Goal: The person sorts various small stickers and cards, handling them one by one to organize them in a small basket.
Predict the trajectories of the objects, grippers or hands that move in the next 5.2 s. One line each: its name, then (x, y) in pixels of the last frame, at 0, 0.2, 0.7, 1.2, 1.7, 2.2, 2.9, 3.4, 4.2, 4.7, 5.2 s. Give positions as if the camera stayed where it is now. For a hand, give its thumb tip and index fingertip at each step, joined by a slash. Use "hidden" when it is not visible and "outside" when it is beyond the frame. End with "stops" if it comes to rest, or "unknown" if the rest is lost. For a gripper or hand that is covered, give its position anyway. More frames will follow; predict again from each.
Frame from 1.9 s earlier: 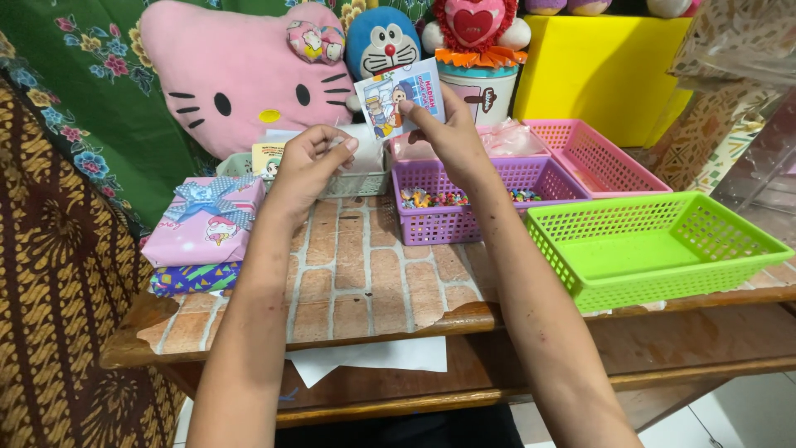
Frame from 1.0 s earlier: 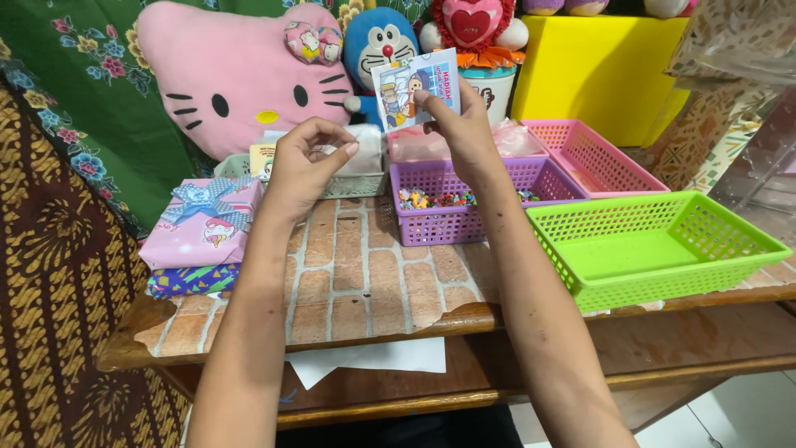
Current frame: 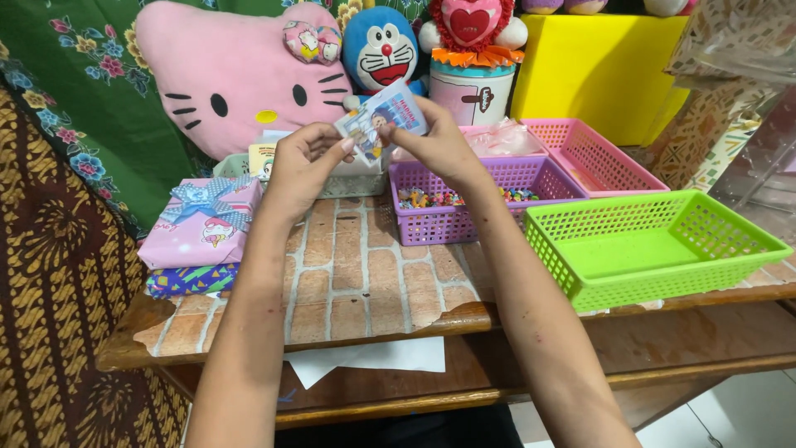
blue cartoon card: (383, 122) (370, 146) (350, 162) (352, 166) (352, 163) (351, 168) (350, 172) (349, 172) (350, 180) (343, 179) (341, 174)
clear plastic sleeve: (364, 148) (365, 158) (353, 166) (353, 170) (354, 166) (353, 170) (351, 173) (350, 173) (351, 181) (344, 180) (342, 178)
right hand: (373, 135)/(377, 115) (374, 153)/(369, 133) (366, 142)/(360, 135) (368, 145)/(363, 139) (364, 141)/(362, 130) (363, 138)/(362, 131) (360, 146)/(360, 136) (364, 142)/(363, 133) (361, 147)/(360, 140) (362, 150)/(361, 143) (359, 149)/(352, 132)

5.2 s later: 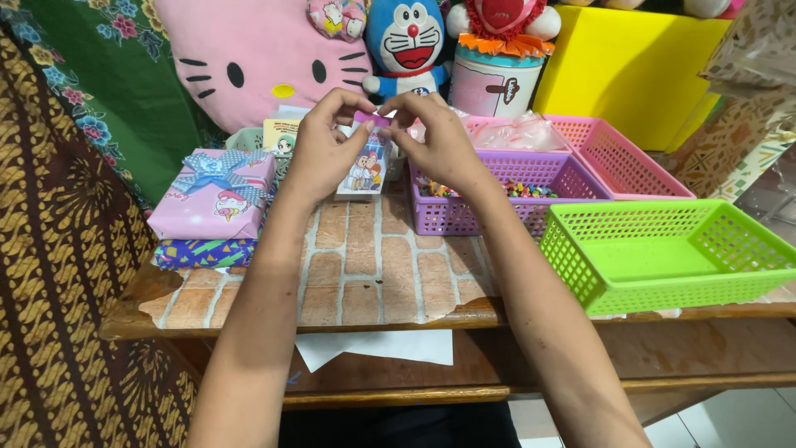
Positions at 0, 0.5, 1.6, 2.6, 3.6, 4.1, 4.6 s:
blue cartoon card: (363, 157) (374, 152) (373, 135) (367, 148) (370, 147) (373, 155) (380, 163)
clear plastic sleeve: (364, 161) (375, 156) (373, 141) (368, 150) (372, 149) (374, 155) (381, 163)
left hand: (372, 122)/(374, 104) (382, 134)/(382, 114) (370, 117)/(364, 116) (374, 119)/(369, 114) (378, 120)/(375, 111) (374, 121)/(370, 112) (382, 126)/(367, 156)
right hand: (384, 132)/(379, 114) (388, 119)/(389, 117) (391, 112)/(385, 113) (387, 126)/(385, 116) (388, 121)/(382, 120) stops

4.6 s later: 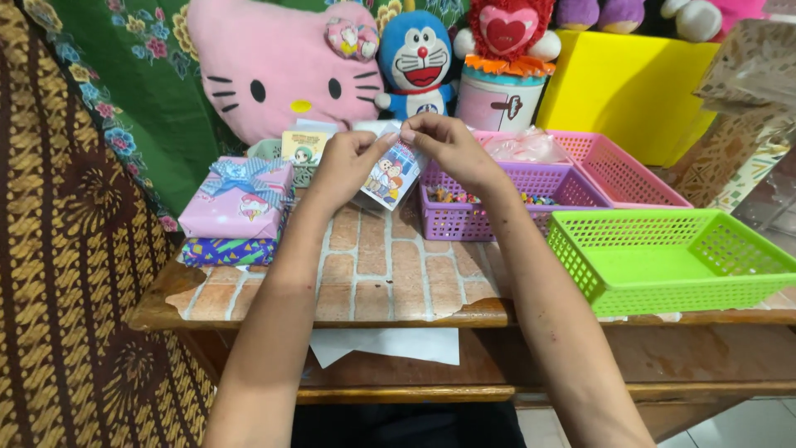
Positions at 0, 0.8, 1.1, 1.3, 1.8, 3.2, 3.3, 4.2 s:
blue cartoon card: (391, 172) (384, 176) (387, 167) (387, 162) (386, 170) (389, 158) (385, 157) (380, 141)
clear plastic sleeve: (392, 172) (385, 176) (388, 167) (388, 162) (387, 169) (389, 153) (385, 152) (381, 140)
left hand: (393, 138)/(378, 166) (392, 133)/(380, 159) (390, 133)/(388, 140) (388, 132)/(390, 135) (387, 133)/(388, 136) (366, 139)/(351, 117) (364, 139)/(351, 119) (371, 139)/(376, 122)
right hand: (402, 132)/(397, 133) (398, 158)/(391, 149) (397, 152)/(391, 138) (397, 148)/(392, 134) (400, 136)/(397, 129) (419, 131)/(412, 122) (413, 123)/(407, 118) (398, 136)/(406, 106)

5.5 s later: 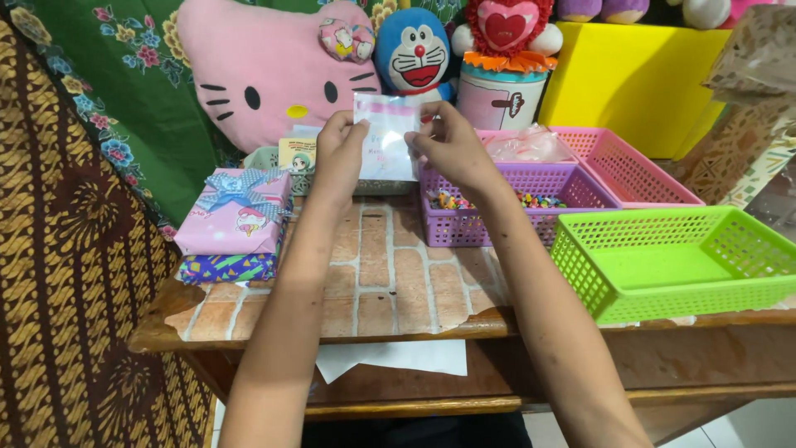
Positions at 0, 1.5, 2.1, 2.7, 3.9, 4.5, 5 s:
blue cartoon card: (387, 141) (337, 91) (335, 110) (335, 98) hidden hidden (300, 148)
yellow cartoon card: (298, 158) (298, 158) (298, 158) (298, 158) (326, 137) (360, 124) (401, 133)
clear plastic sleeve: (387, 134) (337, 89) (335, 109) (336, 96) hidden hidden (300, 146)
clear plastic sleeve: hidden hidden hidden hidden hidden (382, 118) (407, 95)
left hand: (365, 124)/(370, 121) (296, 150)/(308, 141) (305, 156)/(315, 139) (315, 146)/(315, 131) (325, 114)/(327, 112) (362, 103)/(361, 92) (383, 104)/(381, 97)
right hand: (410, 140)/(415, 115) (352, 82)/(356, 78) (348, 93)/(363, 90) (354, 89)/(354, 72) (380, 128)/(384, 118) (387, 99)/(386, 96) (389, 76)/(399, 65)

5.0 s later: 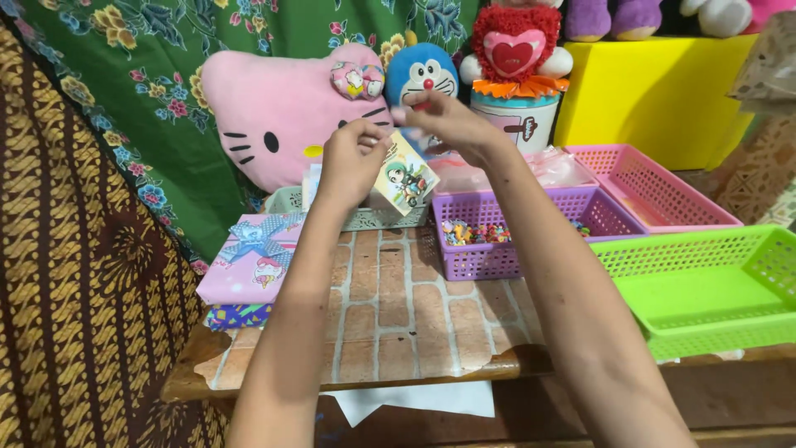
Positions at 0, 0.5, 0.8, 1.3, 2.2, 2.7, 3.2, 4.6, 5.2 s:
yellow cartoon card: (404, 174) (423, 180) (436, 151) (454, 143) (448, 86) (414, 119) (406, 141) (382, 193) (379, 203)
clear plastic sleeve: (412, 131) (402, 159) (386, 140) (380, 139) (386, 171) (392, 180) (389, 176) (385, 195) (381, 204)
left hand: (389, 141)/(386, 133) (390, 153)/(389, 147) (371, 153)/(368, 148) (346, 144)/(350, 138) (380, 159)/(377, 155) (395, 168)/(392, 165) (382, 154)/(381, 150) stops
right hand: (392, 116)/(402, 102) (432, 172)/(424, 159) (451, 149)/(445, 139) (466, 143)/(464, 135) (452, 108)/(464, 79) (424, 136)/(428, 109) (413, 158)/(415, 134) (400, 159)/(398, 147) (392, 176)/(389, 166)

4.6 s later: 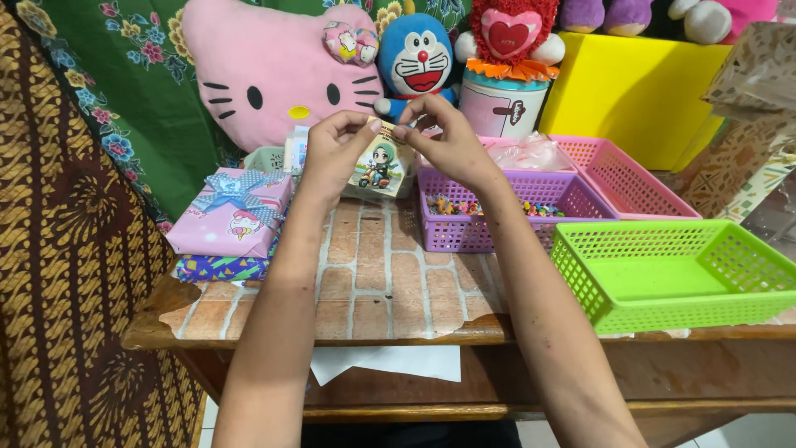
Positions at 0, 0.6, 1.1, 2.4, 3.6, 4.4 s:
yellow cartoon card: (379, 161) (376, 170) (377, 167) (402, 135) (386, 86) hidden
clear plastic sleeve: (381, 164) (377, 173) (378, 168) (402, 135) (387, 86) hidden
left hand: (382, 121)/(376, 118) (383, 121)/(379, 115) (384, 122)/(379, 117) (366, 128)/(368, 128) (327, 144)/(334, 122) (309, 146)/(317, 127)
right hand: (399, 129)/(399, 116) (391, 144)/(389, 134) (391, 147)/(390, 138) (433, 113)/(429, 96) (410, 85)/(412, 76) (327, 117)/(322, 114)

